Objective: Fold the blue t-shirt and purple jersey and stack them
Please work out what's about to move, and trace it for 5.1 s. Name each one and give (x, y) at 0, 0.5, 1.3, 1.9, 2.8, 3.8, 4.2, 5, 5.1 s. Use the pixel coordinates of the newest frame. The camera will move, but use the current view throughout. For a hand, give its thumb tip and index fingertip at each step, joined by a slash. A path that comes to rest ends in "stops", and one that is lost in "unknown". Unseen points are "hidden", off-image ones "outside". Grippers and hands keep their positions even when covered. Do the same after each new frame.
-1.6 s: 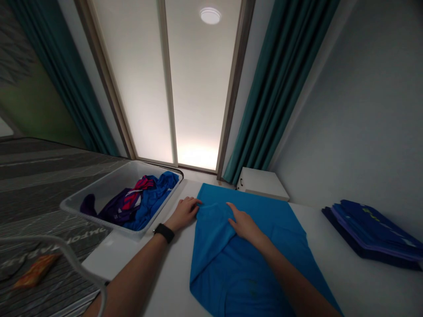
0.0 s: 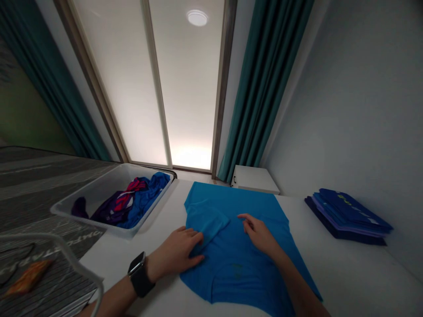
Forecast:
left hand: (202, 257)/(201, 249) (170, 262)/(173, 264) (172, 262)/(171, 266) (172, 259)/(167, 262) (169, 263)/(168, 268) (168, 263)/(166, 269) (171, 246)/(176, 245) (202, 243)/(208, 222) (198, 223)/(203, 211)
right hand: (243, 221)/(236, 217) (246, 220)/(240, 217) (244, 222)/(239, 220) (221, 234)/(223, 240) (225, 234)/(218, 227) (225, 236)/(227, 239) stops

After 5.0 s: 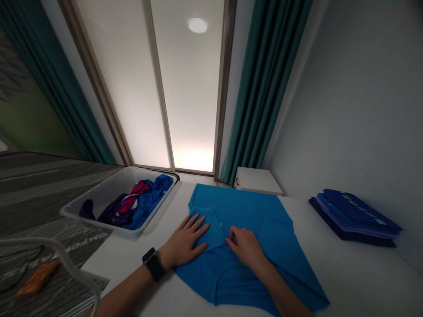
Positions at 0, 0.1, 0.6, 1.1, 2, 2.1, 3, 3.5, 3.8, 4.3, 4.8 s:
left hand: (205, 244)/(211, 224) (201, 225)/(206, 213) (191, 205)/(196, 204) (194, 206)/(197, 205) (194, 208)/(198, 207) (193, 208)/(198, 207) (193, 207)/(197, 207) (195, 210)/(197, 206) (194, 210)/(198, 207) (193, 210)/(197, 207) (203, 222)/(206, 208)
right hand: (228, 238)/(230, 241) (228, 238)/(230, 241) (229, 238)/(230, 242) (224, 224)/(222, 225) (211, 206)/(208, 206) (211, 206)/(207, 204) (211, 209)/(207, 208) (211, 208)/(206, 207) (211, 208)/(206, 207) (211, 208)/(206, 207) (207, 211)/(204, 205)

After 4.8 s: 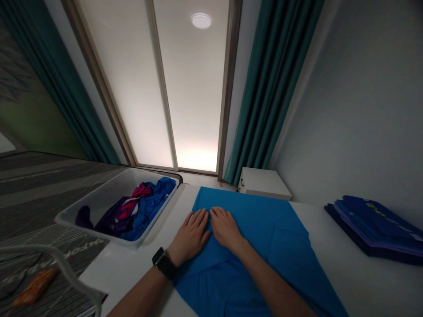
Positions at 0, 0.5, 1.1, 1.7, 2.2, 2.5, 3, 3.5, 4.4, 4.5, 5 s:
left hand: (209, 231)/(211, 215) (204, 229)/(203, 212) (194, 218)/(195, 206) (204, 227)/(206, 212) (219, 244)/(223, 223) (235, 291)/(243, 256) (238, 308)/(252, 274) outside (235, 299)/(250, 278) (240, 304)/(253, 277) (233, 287)/(241, 256)

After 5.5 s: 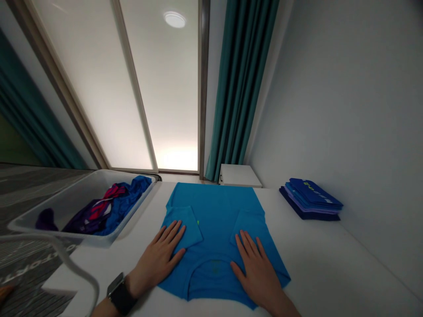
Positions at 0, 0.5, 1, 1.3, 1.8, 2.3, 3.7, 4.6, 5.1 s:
left hand: (183, 253)/(187, 227) (190, 235)/(192, 215) (191, 206)/(191, 196) (190, 207)/(190, 196) (188, 201)/(189, 195) (177, 183)/(180, 182) (179, 182)/(180, 185) (190, 198)/(191, 190) (186, 237)/(191, 217)
right hand: (232, 263)/(235, 236) (229, 240)/(234, 220) (230, 209)/(233, 199) (231, 210)/(233, 200) (233, 208)/(234, 201) (248, 190)/(244, 187) (247, 187)/(245, 189) (237, 207)/(237, 199) (236, 238)/(238, 220)

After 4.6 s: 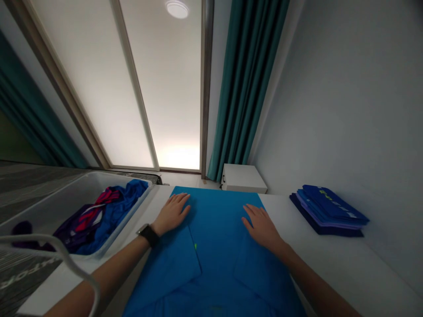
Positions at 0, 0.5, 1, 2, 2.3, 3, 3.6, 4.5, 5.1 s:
bright blue t-shirt: (217, 255) (218, 255) (218, 261) (216, 254) (216, 254) (214, 247) stops
left hand: (190, 206)/(191, 196) (185, 255)/(191, 230) (182, 272)/(188, 243) (197, 216)/(198, 202) (197, 215)/(198, 203) (176, 185)/(175, 190) (185, 183)/(185, 185) (191, 205)/(195, 204) (190, 207)/(194, 208)
right hand: (243, 218)/(243, 207) (242, 258)/(244, 234) (246, 278)/(247, 246) (234, 216)/(237, 204) (233, 215)/(235, 204) (233, 212)/(233, 203) (233, 211)/(233, 203) (209, 193)/(203, 193) (202, 191)/(197, 191)

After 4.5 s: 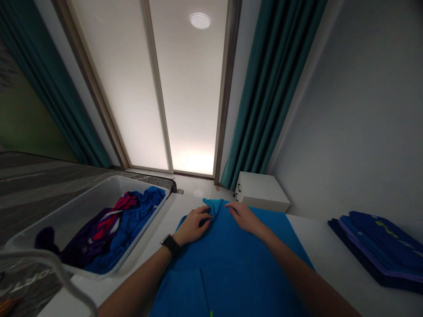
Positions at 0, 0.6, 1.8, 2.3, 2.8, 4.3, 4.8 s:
left hand: (210, 222)/(213, 220) (209, 224)/(213, 225) (224, 214)/(222, 214) (221, 217)/(220, 217) (222, 217)/(222, 216) (224, 217)/(223, 217) (224, 214)/(223, 214)
right hand: (230, 209)/(223, 208) (222, 205)/(217, 205) (231, 216)/(226, 215) (233, 211)/(227, 211) (278, 212)/(270, 209) (284, 218)/(277, 215) (277, 209)/(275, 207)

